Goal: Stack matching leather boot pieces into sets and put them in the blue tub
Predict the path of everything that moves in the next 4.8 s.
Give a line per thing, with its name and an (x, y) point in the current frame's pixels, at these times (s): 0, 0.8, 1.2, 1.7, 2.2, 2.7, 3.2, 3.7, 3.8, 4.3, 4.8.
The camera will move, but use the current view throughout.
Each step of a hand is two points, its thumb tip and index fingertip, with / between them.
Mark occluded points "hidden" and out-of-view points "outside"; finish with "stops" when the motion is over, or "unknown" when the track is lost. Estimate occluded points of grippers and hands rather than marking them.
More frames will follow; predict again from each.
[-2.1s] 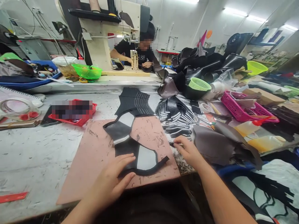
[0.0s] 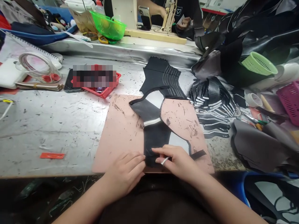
thin white tape backing strip: (164, 161) (163, 161) (180, 159) (175, 160) (185, 162) (186, 170) (187, 178) hidden hidden hidden hidden
left hand: (142, 168)/(147, 165) (144, 172)/(151, 164) (149, 174)/(154, 163) (151, 174)/(161, 166) (160, 168)/(164, 165) (171, 172)/(175, 159) (172, 172)/(174, 160) (175, 172)/(175, 159) (175, 172)/(175, 159) (176, 169)/(178, 158) (175, 175)/(174, 158)
right hand: (157, 159)/(152, 158) (157, 156)/(158, 157) (170, 155)/(175, 162) (170, 155)/(175, 162) (180, 158)/(188, 167) (190, 158)/(188, 165) (203, 185)/(201, 196) (206, 171)/(201, 172) (192, 160)/(191, 161) (188, 153)/(190, 158) (191, 168)/(180, 159)

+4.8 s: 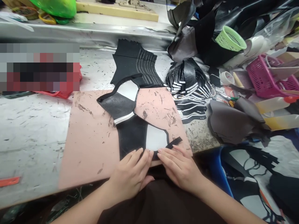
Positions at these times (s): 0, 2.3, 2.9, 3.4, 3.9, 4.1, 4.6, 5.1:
black leather boot upper with white patches: (128, 124) hidden (147, 222) (125, 200) (128, 187) (128, 186) (127, 185) (128, 183)
left hand: (153, 173)/(152, 155) (90, 155)/(104, 157) outside/(122, 218) (85, 218)/(99, 199) (97, 196)/(106, 185) (97, 194)/(106, 184) (96, 194)/(105, 185) (99, 194)/(111, 179)

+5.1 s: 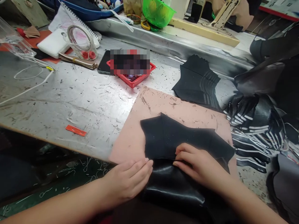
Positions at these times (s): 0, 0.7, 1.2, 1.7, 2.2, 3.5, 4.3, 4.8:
black leather boot upper with white patches: (175, 187) (179, 181) (181, 174) (185, 175) (187, 176) (205, 182) (219, 178) (222, 181)
left hand: (143, 178)/(152, 171) (148, 171)/(150, 172) (163, 162)/(170, 163) (162, 161)/(165, 163) (168, 160)/(169, 162) (192, 161)/(200, 161) (200, 157)/(210, 162) (196, 155)/(210, 162)
right hand: (176, 161)/(177, 165) (175, 155)/(179, 160) (197, 158)/(203, 168) (196, 158)/(199, 167) (197, 156)/(197, 164) (213, 162)/(215, 172) (235, 185)/(240, 180) (234, 183)/(233, 186)

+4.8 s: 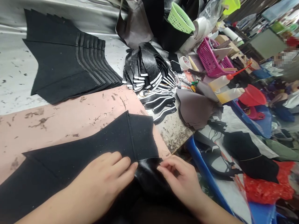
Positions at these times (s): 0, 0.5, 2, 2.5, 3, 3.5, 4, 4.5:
black leather boot upper with white patches: (149, 184) (149, 184) (126, 207) outside (97, 172) (41, 164) hidden hidden
black fabric boot lining panel: (82, 156) (82, 156) (82, 156) (79, 181) (12, 173) outside hidden hidden
left hand: (119, 176)/(137, 167) (124, 177)/(142, 165) (97, 195)/(119, 178) outside (82, 179)/(86, 148) outside outside/(222, 215) outside/(240, 222)
right hand: (161, 165)/(161, 170) (161, 164)/(159, 167) (161, 165)/(160, 164) (187, 223)/(178, 212) (150, 86)/(149, 85) (163, 62)/(159, 61) unknown

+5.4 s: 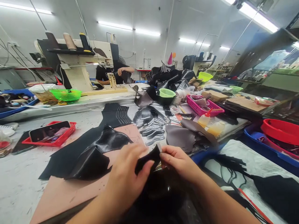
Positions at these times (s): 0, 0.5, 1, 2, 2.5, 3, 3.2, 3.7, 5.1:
black leather boot upper with white patches: (98, 151) (98, 151) (98, 151) (98, 151) (86, 143) (84, 129) (102, 143) (107, 159) (110, 159)
black fabric boot lining panel: (72, 149) (72, 149) (72, 149) (72, 149) (68, 150) (87, 118) (100, 129) (109, 138) (108, 139)
curved black leather vamp piece: (149, 159) (148, 177) (143, 184) (76, 185) (54, 185) (88, 182) (77, 173) (74, 191) (75, 192)
left hand: (150, 164)/(152, 155) (146, 162)/(149, 164) (139, 167)/(147, 168) (76, 164)/(77, 168) (70, 158)/(73, 165) (107, 152)/(110, 146) (98, 190)/(103, 176) (107, 196)/(108, 180) (114, 197)/(117, 176)
right hand: (158, 155)/(158, 160) (151, 156)/(148, 157) (145, 162)/(140, 166) (142, 155)/(144, 160) (92, 129)/(94, 124) (95, 125)/(98, 125) (108, 143)/(110, 136) (121, 167)/(124, 150) (122, 167)/(124, 153)

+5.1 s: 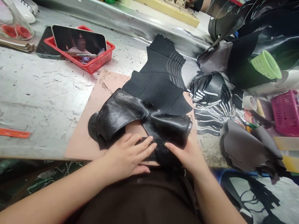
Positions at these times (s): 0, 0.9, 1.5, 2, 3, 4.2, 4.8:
black leather boot upper with white patches: (147, 119) (144, 121) (147, 171) (168, 181) hidden (187, 220) hidden
black fabric boot lining panel: (156, 92) (145, 89) (140, 102) (217, 103) (204, 138) (184, 137) (184, 120)
curved black leather vamp piece: (104, 138) (109, 140) (100, 129) (97, 148) (114, 190) (123, 184) (102, 204)
left hand: (149, 168)/(155, 147) (149, 182)/(165, 166) (124, 143)/(127, 141) (130, 126)/(136, 119) (134, 177)/(152, 155) (141, 177)/(165, 140) (171, 143)/(182, 138)
right hand: (166, 142)/(171, 123) (158, 119)/(154, 108) (159, 154)/(152, 145) (198, 189)/(177, 191) (171, 169)/(167, 129) (166, 168)/(166, 138) (159, 149)/(169, 124)

